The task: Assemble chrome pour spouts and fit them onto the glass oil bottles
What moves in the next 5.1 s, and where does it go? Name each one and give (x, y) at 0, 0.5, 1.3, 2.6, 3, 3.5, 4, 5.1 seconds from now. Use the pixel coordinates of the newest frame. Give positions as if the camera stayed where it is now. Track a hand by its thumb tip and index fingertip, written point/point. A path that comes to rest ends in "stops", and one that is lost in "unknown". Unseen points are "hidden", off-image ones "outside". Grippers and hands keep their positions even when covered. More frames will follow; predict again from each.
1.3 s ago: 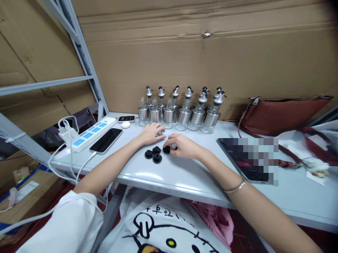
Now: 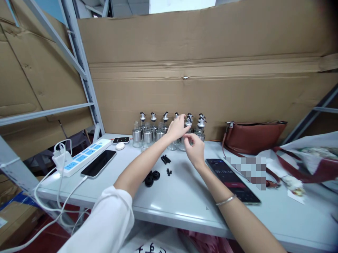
glass oil bottle with steel sleeve: (184, 140) (191, 140) (176, 141) (185, 141) stops
chrome pour spout: (188, 122) (192, 124) (168, 138) (153, 147) (155, 152) (158, 157) (159, 156) (160, 153)
left hand: (189, 127)/(186, 117) (196, 127)/(194, 122) (166, 131)/(161, 140) (163, 148)/(154, 147) (164, 149)/(154, 153) (164, 153)/(157, 158) (162, 148)/(158, 159) (164, 157)/(167, 149)
right hand: (187, 138)/(183, 138) (189, 139)/(196, 128) (171, 144)/(171, 137) (186, 142)/(183, 135) (159, 157)/(161, 156) (157, 160)/(158, 164) (156, 156)/(160, 162) (161, 153)/(161, 155)

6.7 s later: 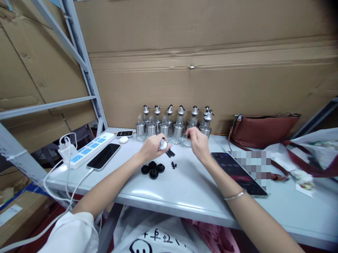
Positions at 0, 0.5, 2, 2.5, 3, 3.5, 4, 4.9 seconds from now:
chrome pour spout: (163, 145) (157, 138) (167, 146) (167, 148) (164, 140) (164, 141) (166, 141) (169, 143)
small black spout lever: (187, 136) (180, 151) hidden hidden hidden hidden hidden hidden
left hand: (170, 146)/(165, 143) (163, 139)/(159, 132) (172, 150)/(173, 140) (169, 151)/(173, 139) (165, 143)/(168, 138) (165, 145)/(168, 139) (131, 142)/(129, 146) (172, 148)/(172, 141)
right hand: (190, 128)/(185, 136) (183, 148)/(180, 150) (170, 141)/(170, 145) (171, 139)/(174, 148) (176, 156)/(177, 154) (171, 158)/(176, 163) (171, 158)/(176, 162) (172, 139)/(171, 144)

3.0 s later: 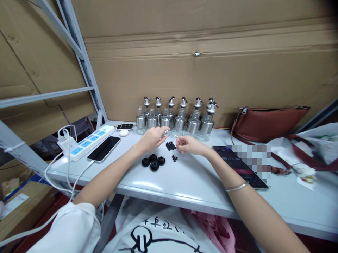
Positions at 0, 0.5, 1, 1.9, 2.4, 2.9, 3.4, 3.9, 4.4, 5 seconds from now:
chrome pour spout: (165, 133) (165, 134) (167, 134) (170, 136) (174, 133) (169, 136) (165, 137) (162, 138) (159, 139) (158, 135)
round black spout cap: hidden hidden hidden hidden hidden (170, 138) (167, 141) (166, 141) (163, 141) (163, 136)
left hand: (166, 137)/(169, 131) (166, 138)/(169, 132) (131, 135)/(130, 139) (173, 141)/(174, 134) (166, 137)/(178, 128) (170, 135)/(167, 135) (163, 141)/(165, 140) (163, 136)/(164, 138) (159, 140)/(161, 141) (153, 135)/(155, 136)
right hand: (177, 149)/(178, 147) (172, 151)/(176, 157) (172, 151)/(176, 155) (173, 132)/(172, 137) (174, 129)/(179, 134) (167, 134)/(176, 137) (170, 144)/(173, 145) (165, 138)/(174, 140) (166, 144)/(166, 146) (168, 140)/(166, 144)

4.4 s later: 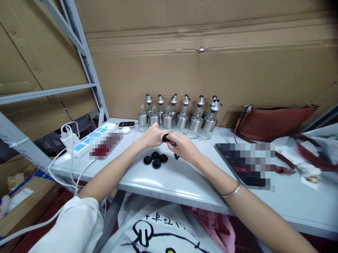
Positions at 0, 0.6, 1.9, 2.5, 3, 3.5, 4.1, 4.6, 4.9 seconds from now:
round black spout cap: (165, 138) (166, 134) (161, 153) stops
glass oil bottle with steel sleeve: (209, 125) (209, 125) (209, 125) (209, 125) (209, 125) (209, 127) (202, 132) (194, 135) (196, 140)
chrome pour spout: (215, 106) (215, 106) (215, 106) (215, 106) (215, 106) (217, 108) (209, 113) (201, 115) (201, 118)
left hand: (161, 138)/(163, 139) (155, 133)/(157, 133) (164, 138)/(164, 134) (163, 137)/(164, 133) (165, 135)/(164, 132) (154, 128)/(149, 129) (162, 136)/(160, 133) (165, 131)/(165, 129) (168, 131)/(167, 128)
right hand: (169, 142)/(168, 143) (171, 137)/(168, 141) (155, 160)/(152, 144) (154, 154)/(151, 141) (197, 120)/(209, 111) (205, 121)/(218, 116) (202, 116)/(207, 111) (197, 115)/(196, 116) (195, 119)/(194, 118)

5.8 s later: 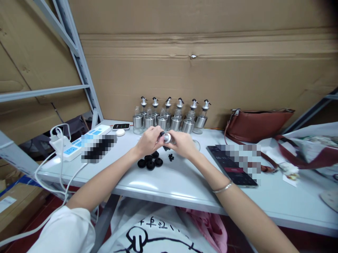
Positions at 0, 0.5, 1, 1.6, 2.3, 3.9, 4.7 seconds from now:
glass oil bottle with steel sleeve: (184, 143) (200, 131) (200, 127) stops
chrome pour spout: (166, 137) (163, 132) (163, 130) (166, 133) (159, 134) (158, 136) (163, 138)
small black spout lever: hidden hidden (161, 129) (167, 131) (176, 137) hidden hidden
left hand: (163, 136)/(163, 137) (158, 133)/(160, 131) (163, 133)/(164, 128) (166, 137)/(167, 130) (163, 135)/(156, 139) (160, 137)/(159, 136) (166, 139)/(166, 138)
right hand: (162, 141)/(168, 139) (197, 122)/(205, 114) (184, 128)/(190, 116) (169, 134)/(167, 132) (177, 129)/(177, 142) unknown

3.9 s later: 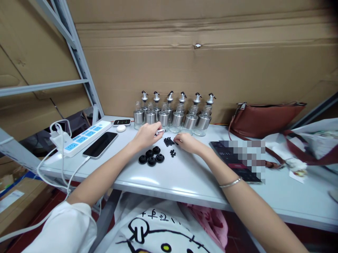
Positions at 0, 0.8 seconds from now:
left hand: (162, 133)/(160, 132) (168, 135)/(168, 134)

